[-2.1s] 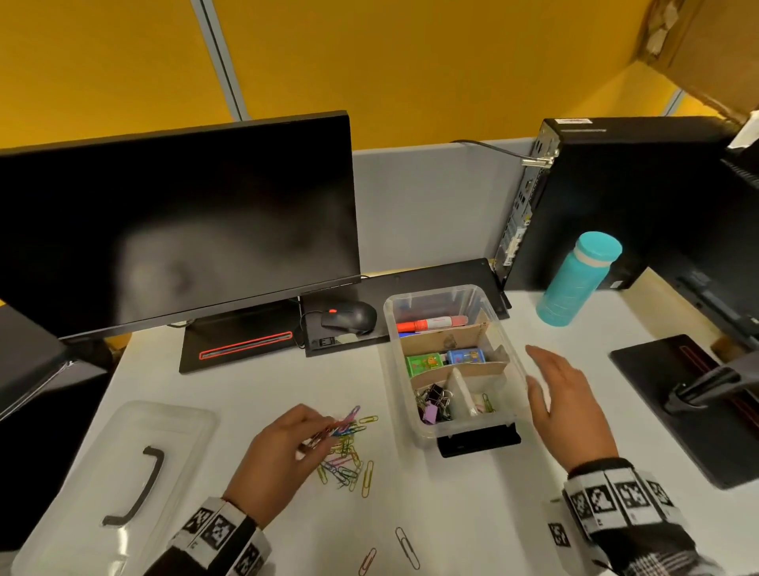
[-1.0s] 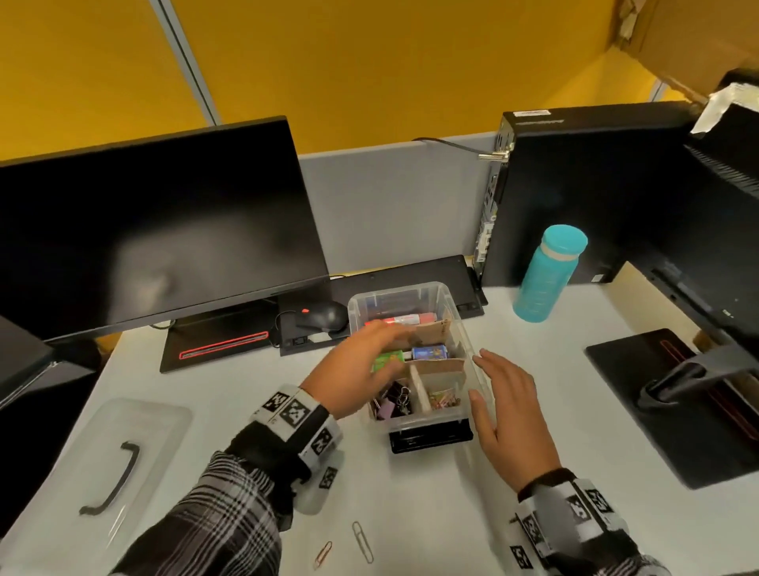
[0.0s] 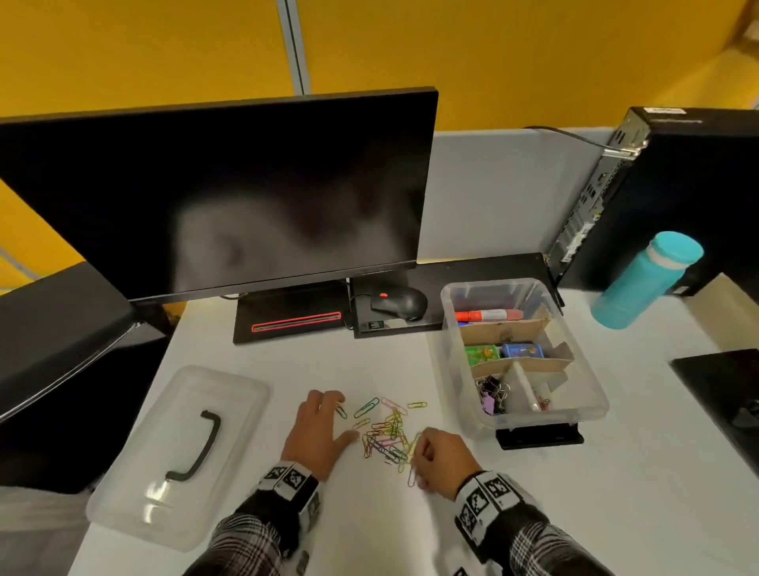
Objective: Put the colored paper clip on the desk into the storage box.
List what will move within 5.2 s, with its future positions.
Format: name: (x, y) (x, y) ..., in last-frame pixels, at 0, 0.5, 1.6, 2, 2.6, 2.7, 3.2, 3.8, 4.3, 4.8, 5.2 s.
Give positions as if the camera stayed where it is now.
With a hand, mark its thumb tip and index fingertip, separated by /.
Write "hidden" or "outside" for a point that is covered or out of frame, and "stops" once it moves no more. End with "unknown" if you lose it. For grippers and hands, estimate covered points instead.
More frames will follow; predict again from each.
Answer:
large bunch of colored paper clips: (387, 436) (370, 433) (374, 426) (376, 427) (444, 400) (498, 385) (544, 390) (542, 399) stops
small bunch of green paper clips: hidden hidden hidden hidden (356, 415) (358, 417) (367, 425) (538, 378) hidden hidden hidden
left hand: (358, 431)/(345, 398) (361, 438)/(368, 404) (375, 434)/(377, 409) (365, 434)/(361, 437) (364, 421)/(365, 411) (366, 423)/(366, 415) (374, 438)/(376, 432) (543, 382)/(543, 375) (571, 365)/(557, 362) (367, 389)/(364, 381) (346, 462)/(343, 432)
right hand: (420, 459)/(420, 460) (383, 430)/(385, 400) (379, 446)/(379, 418) (401, 426)/(386, 415) (445, 410)/(433, 403) (497, 400)/(484, 388) (554, 379)/(534, 371) (593, 383)/(578, 352) (601, 383)/(579, 350) (465, 420)/(453, 390) (403, 498)/(386, 450)

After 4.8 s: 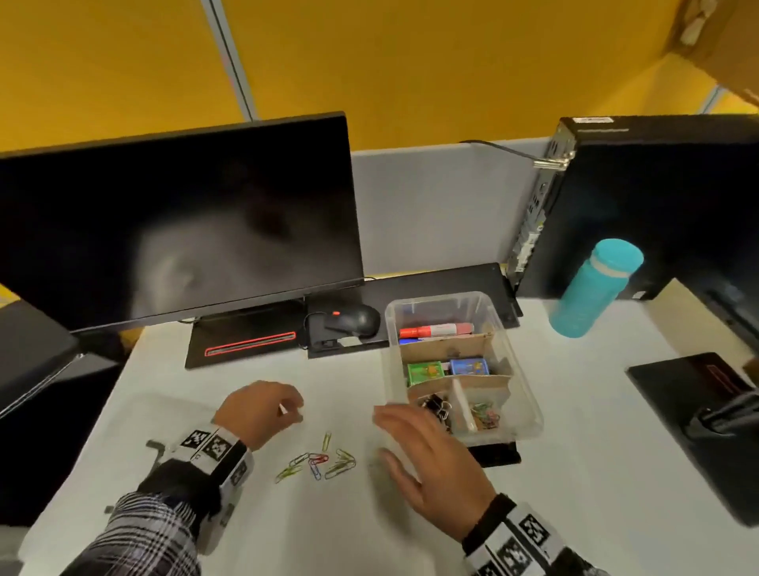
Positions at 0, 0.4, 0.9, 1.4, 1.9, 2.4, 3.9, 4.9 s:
small bunch of colored paper clips: (300, 466) (300, 466) (285, 460) (281, 453) (251, 443) (296, 464) hidden hidden
small bunch of yellowish paper clips: (340, 463) (340, 463) (324, 462) (337, 462) (358, 463) (382, 465) (350, 469) hidden
left hand: (306, 414)/(304, 405) (287, 490)/(287, 458) (299, 458)/(301, 453) (286, 450)/(295, 452) (266, 438)/(268, 436) (299, 461)/(312, 454) (294, 459)/(291, 472) (272, 441)/(259, 462)
right hand: (381, 448)/(372, 417) (348, 525)/(333, 475) (330, 469)/(323, 456) (336, 469)/(331, 464) (374, 458)/(371, 452) (375, 454)/(376, 464) (349, 458)/(347, 457) (337, 455)/(324, 435)

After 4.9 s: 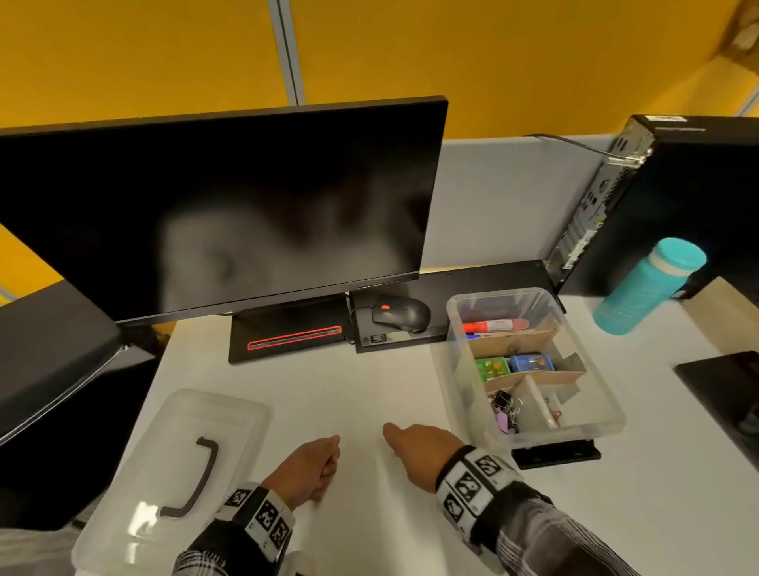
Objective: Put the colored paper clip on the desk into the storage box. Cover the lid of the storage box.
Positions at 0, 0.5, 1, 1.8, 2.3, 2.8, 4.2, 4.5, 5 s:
clear plastic storage box: (530, 371) (530, 371) (530, 371) (530, 371) (530, 371) (530, 371) (530, 371) (541, 402) (503, 362)
clear lid with black handle: (178, 481) (178, 481) (178, 481) (178, 481) (186, 480) (222, 452) (549, 371) (554, 388) (516, 347)
left hand: (336, 438)/(329, 460) (392, 414)/(390, 442) (577, 371)/(564, 389) (328, 377)/(309, 357) (175, 465)/(134, 454) (165, 420)/(151, 411) (498, 360)/(486, 322) (522, 438)/(502, 365) (544, 404)/(487, 373)
right hand: (409, 452)/(389, 431) (554, 395)/(536, 392) (597, 387)/(587, 352) (539, 380)/(533, 343) (283, 482)/(275, 442) (258, 465)/(266, 404) (600, 379)/(603, 399) (597, 359)/(608, 373) (552, 346)/(563, 328)

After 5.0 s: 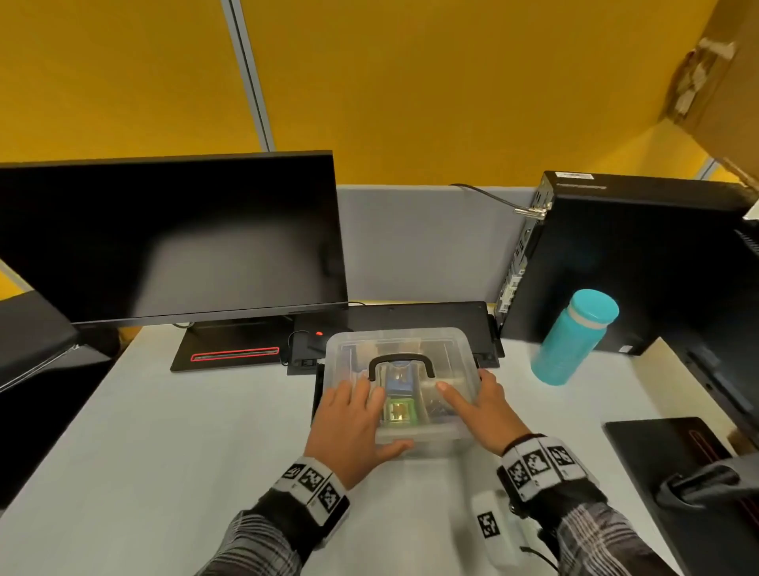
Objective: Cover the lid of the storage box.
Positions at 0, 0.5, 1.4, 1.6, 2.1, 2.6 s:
clear lid with black handle: (401, 381) (402, 376) (403, 371) (404, 370) (405, 367) (402, 374)
left hand: (413, 439)/(375, 403) (365, 399)/(313, 366) (381, 398)/(341, 364) (378, 393)/(344, 358) (383, 411)/(343, 342) (381, 410)/(342, 344)
right hand: (439, 384)/(471, 369) (448, 375)/(484, 338) (435, 382)/(469, 339) stops

